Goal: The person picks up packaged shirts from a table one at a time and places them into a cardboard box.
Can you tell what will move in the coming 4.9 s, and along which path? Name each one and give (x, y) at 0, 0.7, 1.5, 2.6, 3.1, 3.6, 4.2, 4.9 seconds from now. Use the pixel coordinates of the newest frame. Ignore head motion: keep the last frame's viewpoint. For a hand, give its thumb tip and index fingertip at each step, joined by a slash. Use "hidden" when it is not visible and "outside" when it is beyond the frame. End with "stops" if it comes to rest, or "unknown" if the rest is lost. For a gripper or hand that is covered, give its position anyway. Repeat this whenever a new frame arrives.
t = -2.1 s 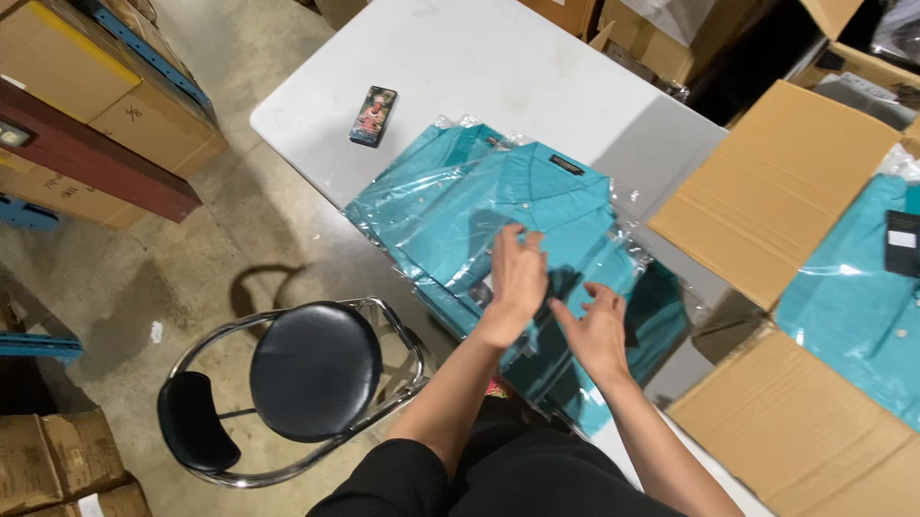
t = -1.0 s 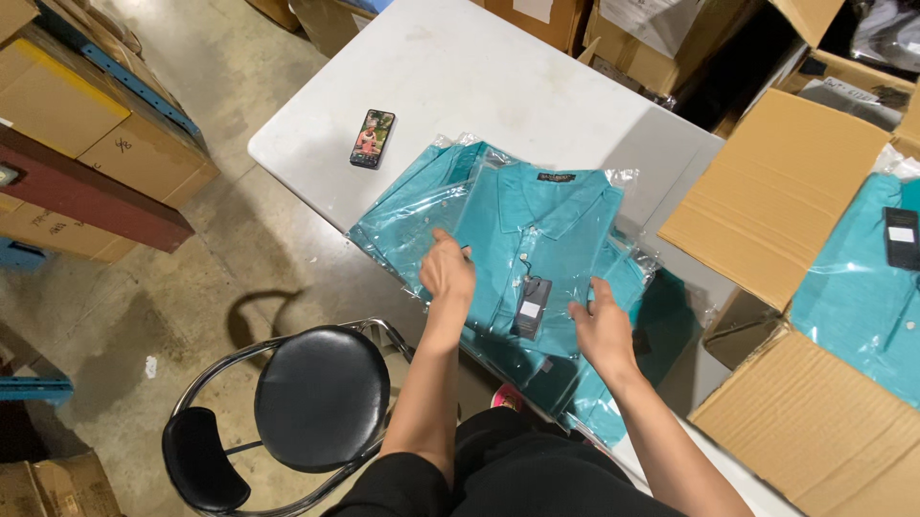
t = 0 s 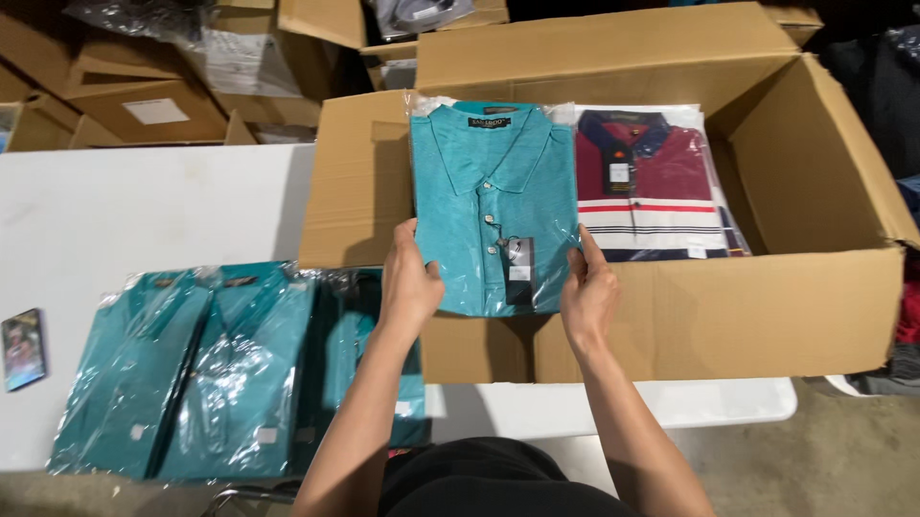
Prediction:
bagged teal polo shirt with light collar: (493, 210) (624, 181) (620, 194) stops
bagged teal polo shirt with dark collar: (129, 371) (129, 371) (129, 371) (168, 364) (228, 369) (267, 365) (248, 379) (278, 313)
left hand: (431, 266)/(413, 221) (570, 236)/(550, 202) (463, 293)/(469, 277) (163, 418)/(171, 415) (259, 413)/(261, 405) (206, 409)/(160, 408) (184, 418)/(141, 428) (237, 378)/(207, 343)
right hand: (577, 253)/(582, 227) (710, 216)/(712, 200) (477, 264)/(472, 258) (206, 429)/(225, 407) (233, 386)/(268, 359) (306, 365)/(318, 336) (256, 393)/(268, 343) (317, 343)/(322, 291)

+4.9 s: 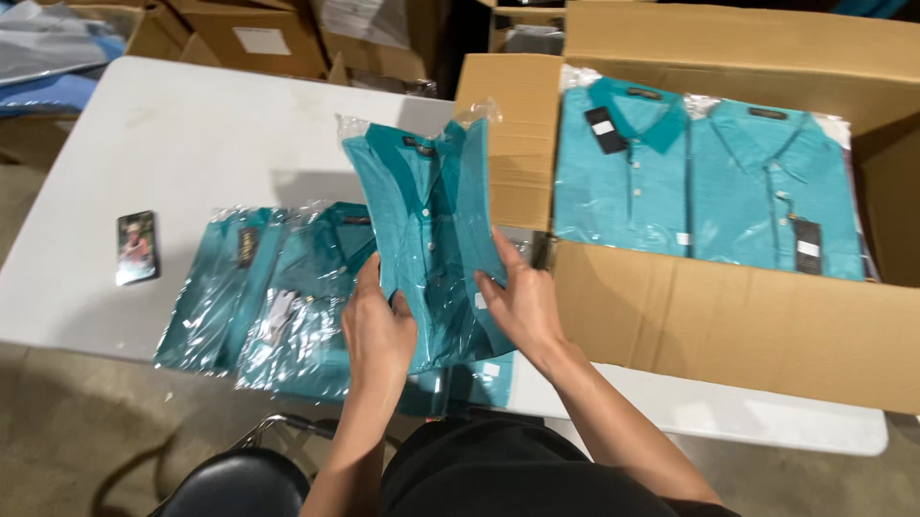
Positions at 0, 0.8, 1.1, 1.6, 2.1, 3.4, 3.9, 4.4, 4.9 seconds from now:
bagged teal polo shirt with dark collar: (428, 244) (632, 160) (634, 160) (625, 166) (625, 166) (625, 166) (625, 166) (625, 166) hidden
bagged teal polo shirt with black tag: (306, 306) (306, 306) (306, 306) (306, 306) (306, 306) (347, 307) (373, 311) (331, 292) (600, 188)
left hand: (399, 296)/(374, 258) (601, 202)/(574, 165) (616, 226)/(583, 196) (559, 253)/(568, 236) (323, 326)/(274, 325) (307, 300)/(265, 305) (323, 330)/(275, 339) (236, 352)/(210, 343) (525, 228)/(515, 180)
right hand: (481, 277)/(491, 229) (674, 214)/(710, 186) (638, 233)/(647, 196) (598, 227)/(603, 204) (370, 350)/(412, 323) (379, 331)/(423, 329) (414, 320)/(457, 302) (426, 300)/(438, 242) (668, 215)/(694, 177)

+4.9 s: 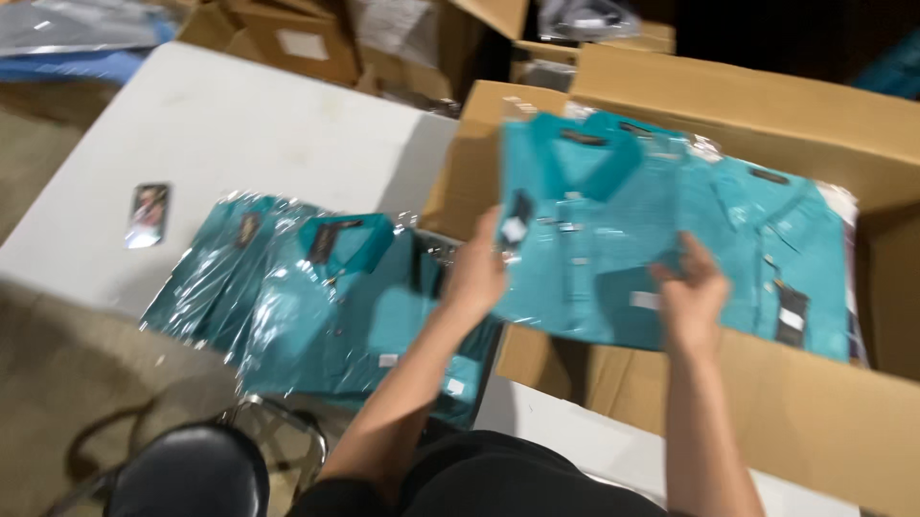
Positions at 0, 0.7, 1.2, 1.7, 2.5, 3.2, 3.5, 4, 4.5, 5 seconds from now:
bagged teal polo shirt with black tag: (589, 230) (621, 204) (607, 192) stops
bagged teal polo shirt with black tag: (333, 309) (333, 309) (333, 309) (333, 309) (335, 301) (317, 290) (316, 271) (420, 250) (670, 257) (789, 237)
left hand: (501, 257)/(498, 210) (589, 262)/(568, 237) (584, 284)/(568, 251) (353, 306)/(322, 285) (316, 329)/(269, 306) (285, 324)/(257, 287) (268, 301)/(237, 266) (365, 269)/(345, 229) (617, 262)/(611, 219) (745, 249)/(735, 202)
right hand: (650, 266)/(681, 232) (613, 286)/(638, 249) (618, 280)/(643, 250) (386, 331)/(401, 289) (351, 338)/(393, 292) (348, 307)/(351, 272) (370, 294)/(367, 262) (478, 286)/(483, 255) (749, 305)/(764, 273) (866, 264)/(877, 236)

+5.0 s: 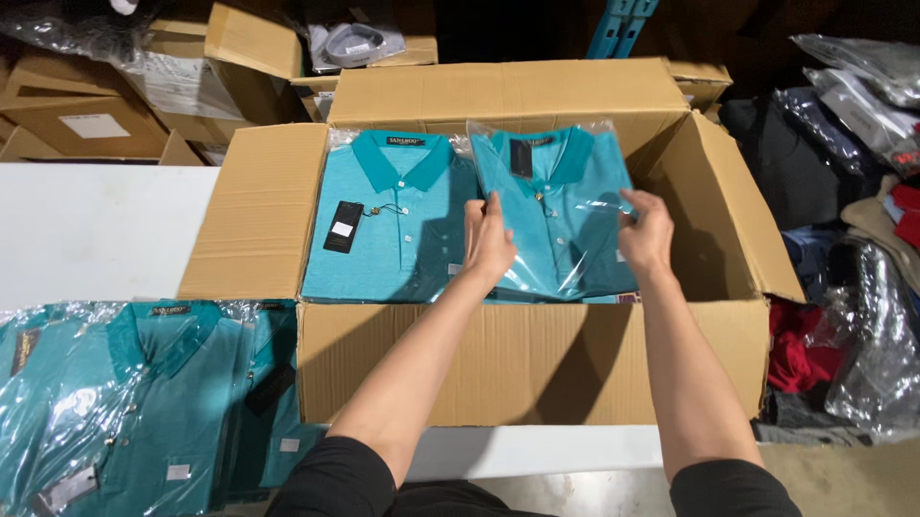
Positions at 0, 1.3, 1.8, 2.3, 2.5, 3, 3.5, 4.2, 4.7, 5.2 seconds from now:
bagged teal polo shirt with black tag: (553, 213) hidden hidden (534, 213) stops
bagged teal polo shirt with black tag: (151, 409) (199, 397) (178, 406) (94, 372) (157, 311) (502, 273) (704, 167) (590, 216) hidden hidden
bagged teal polo shirt with black tag: hidden hidden hidden hidden (170, 392) (170, 392) (170, 392) (170, 392) (170, 392) (148, 405)
left hand: (510, 237)/(489, 196) (115, 436)/(58, 447) (85, 441)/(34, 442) (19, 453)/(2, 448) (91, 423)/(83, 405) (440, 326)/(439, 304) (611, 319)/(609, 304) (424, 344)/(441, 332) (153, 418)/(111, 415) (111, 410)/(44, 420)
right hand: (621, 218)/(620, 191) (211, 447)/(261, 412) (177, 445)/(232, 416) (86, 438)/(117, 377) (91, 423)/(160, 352) (480, 330)/(504, 287) (742, 195)/(749, 139) (553, 231)/(572, 210) (215, 434)/(265, 397) (198, 434)/(239, 424)

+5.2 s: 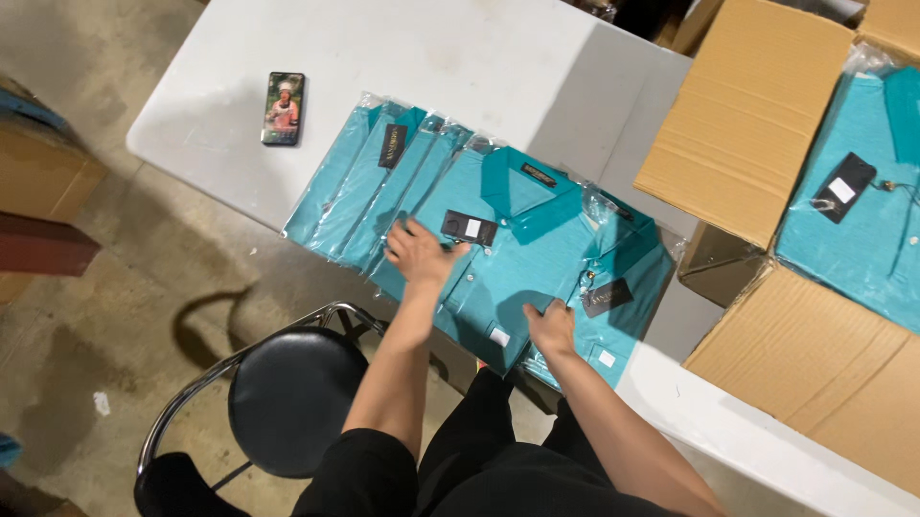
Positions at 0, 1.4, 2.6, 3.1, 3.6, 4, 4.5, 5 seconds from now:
bagged teal polo shirt with black tag: (496, 258) (899, 277) outside outside stops
left hand: (468, 248)/(416, 228) (790, 262)/(767, 256) outside outside outside/(918, 265) outside outside (796, 349)/(780, 359)
right hand: (523, 305)/(549, 312) outside outside outside outside outside outside outside

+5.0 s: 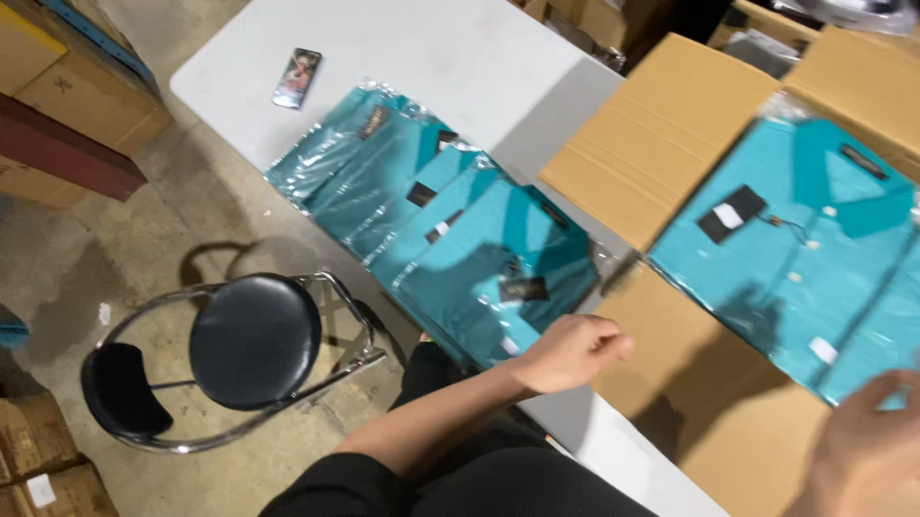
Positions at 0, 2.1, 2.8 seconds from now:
bagged teal polo shirt with black tag: (496, 280) (580, 112) (801, 228)
left hand: (628, 344)/(620, 355) (525, 273)/(504, 262) (668, 228)/(669, 195)
right hand: (896, 372)/(909, 382) (744, 288)/(797, 269) (846, 334)/(891, 339)

